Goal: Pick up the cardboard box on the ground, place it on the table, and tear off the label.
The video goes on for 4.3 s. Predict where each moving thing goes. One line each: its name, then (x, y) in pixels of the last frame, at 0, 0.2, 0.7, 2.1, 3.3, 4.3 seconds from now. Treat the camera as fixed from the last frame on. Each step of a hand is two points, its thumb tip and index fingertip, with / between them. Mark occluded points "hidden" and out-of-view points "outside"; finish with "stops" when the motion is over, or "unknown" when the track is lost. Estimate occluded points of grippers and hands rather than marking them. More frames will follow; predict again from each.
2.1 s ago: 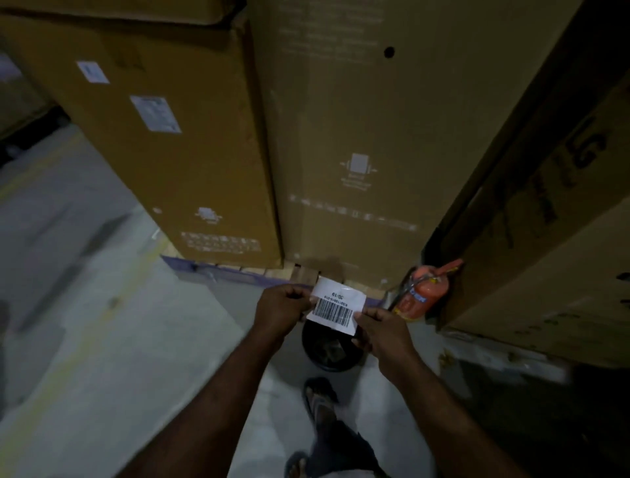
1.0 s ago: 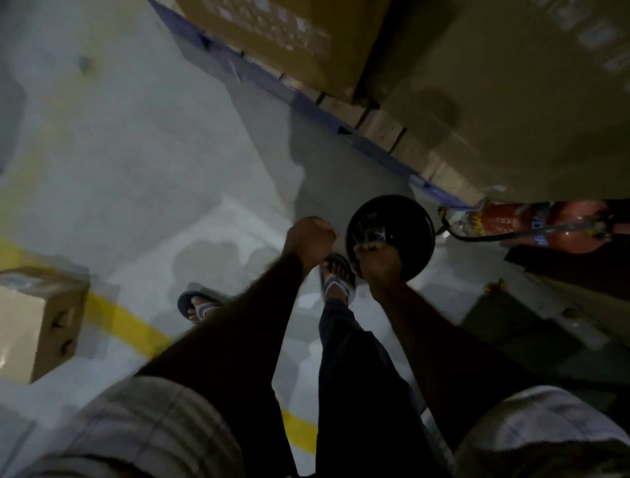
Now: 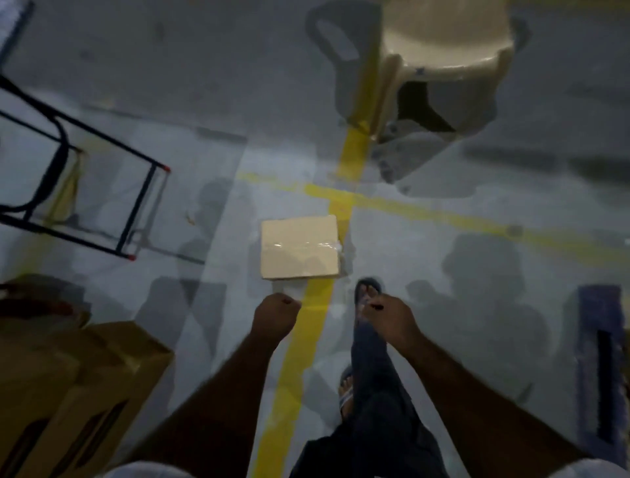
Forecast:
small PICO cardboard box: (300, 247) (300, 247) (299, 248) (296, 254) (277, 234) outside
white barcode label B1-23-A4-P19: hidden hidden hidden hidden (256, 248) outside
left hand: (300, 304)/(298, 313) (274, 273)/(274, 284) (273, 264)/(260, 269) (258, 261)/(258, 266) (246, 238)/(247, 246) outside
right hand: (362, 308)/(363, 316) (336, 264)/(338, 273) (321, 267)/(327, 267) (333, 245)/(342, 247) (308, 213)/(314, 222) outside

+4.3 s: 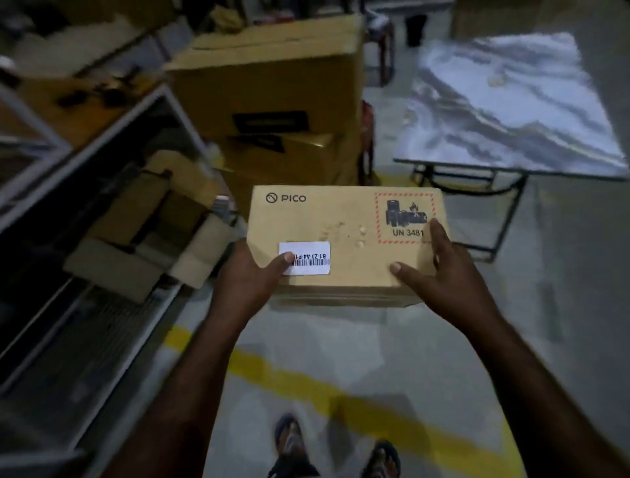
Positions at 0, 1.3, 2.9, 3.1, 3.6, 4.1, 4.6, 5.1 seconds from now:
small PICO cardboard box: (346, 243) outside outside stops
white barcode label B1-23-A4-P19: (305, 258) outside outside outside outside outside outside outside
left hand: (290, 252)/(274, 240) outside outside outside outside outside outside outside
right hand: (392, 264)/(434, 218) outside outside outside outside outside outside outside

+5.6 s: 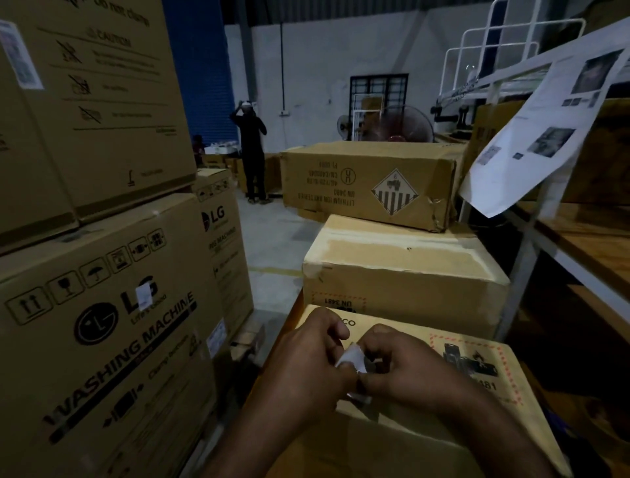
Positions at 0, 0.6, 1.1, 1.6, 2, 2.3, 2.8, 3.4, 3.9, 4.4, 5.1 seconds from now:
white barcode label B1-23-A4-P19: (353, 370) (359, 366) (327, 271) (310, 282) (319, 283) (322, 285) (325, 283) (328, 286) (330, 286) (335, 289) (375, 347)
left hand: (354, 354)/(349, 333) (357, 357)/(357, 366) (317, 272)/(326, 280) (301, 284)/(308, 285) (308, 284)/(314, 284) (309, 285)/(317, 288) (313, 283)/(320, 284) (317, 284)/(324, 286) (320, 283)/(326, 288) (327, 286)/(333, 290) (363, 357)/(371, 355)
right hand: (352, 382)/(348, 367) (354, 374)/(360, 364) (346, 396)/(363, 388) (341, 377)/(365, 378) (328, 344)/(345, 348) (348, 371)/(366, 367) (321, 386)/(331, 360) (312, 384)/(327, 339) (350, 402)/(348, 374) (384, 393)/(387, 376) (396, 350)/(386, 347)

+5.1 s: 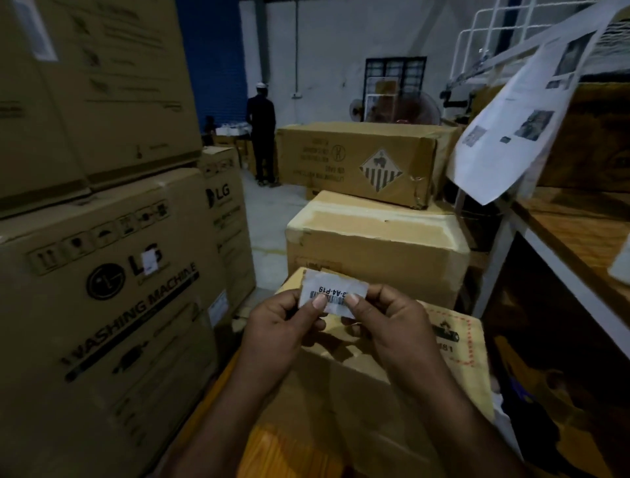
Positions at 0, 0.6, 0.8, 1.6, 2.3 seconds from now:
white barcode label B1-23-A4-P19: (333, 294) (148, 375) outside outside outside
left hand: (319, 299)/(329, 300) (126, 378)/(133, 366) outside outside outside
right hand: (351, 297)/(344, 295) (169, 362)/(159, 363) (16, 463)/(23, 443) outside outside

